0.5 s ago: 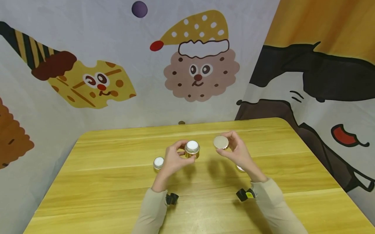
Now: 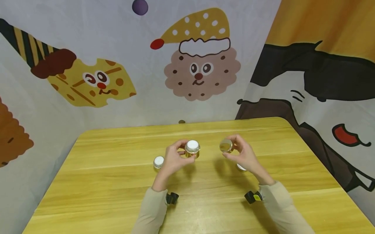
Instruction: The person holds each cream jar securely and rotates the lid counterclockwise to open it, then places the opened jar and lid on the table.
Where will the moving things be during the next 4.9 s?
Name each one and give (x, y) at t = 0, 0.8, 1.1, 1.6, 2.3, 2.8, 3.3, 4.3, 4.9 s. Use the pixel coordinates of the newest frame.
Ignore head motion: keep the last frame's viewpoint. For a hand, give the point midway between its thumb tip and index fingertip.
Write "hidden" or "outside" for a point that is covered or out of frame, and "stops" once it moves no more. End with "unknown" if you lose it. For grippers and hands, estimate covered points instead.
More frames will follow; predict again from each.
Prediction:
gold cream jar with white top: (192, 148) (192, 148) (192, 148) (192, 148) (193, 148) (192, 148) (191, 149) (189, 153) (188, 155)
gold jar lid with white lining: (226, 146) (229, 148) (228, 148) (228, 151) (223, 161) (222, 164) stops
left hand: (194, 150) (194, 150) (193, 150) (194, 150) (194, 150) (194, 151) (193, 152) (191, 156) (189, 158)
right hand: (226, 148) (229, 150) (228, 150) (228, 152) (223, 163) (222, 168) stops

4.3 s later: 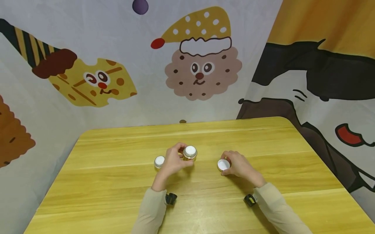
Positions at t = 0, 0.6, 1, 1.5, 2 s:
gold cream jar with white top: (190, 153) (189, 155) (188, 157) (188, 160) (189, 161)
left hand: (192, 156) (190, 158) (190, 160) (190, 163) (191, 164)

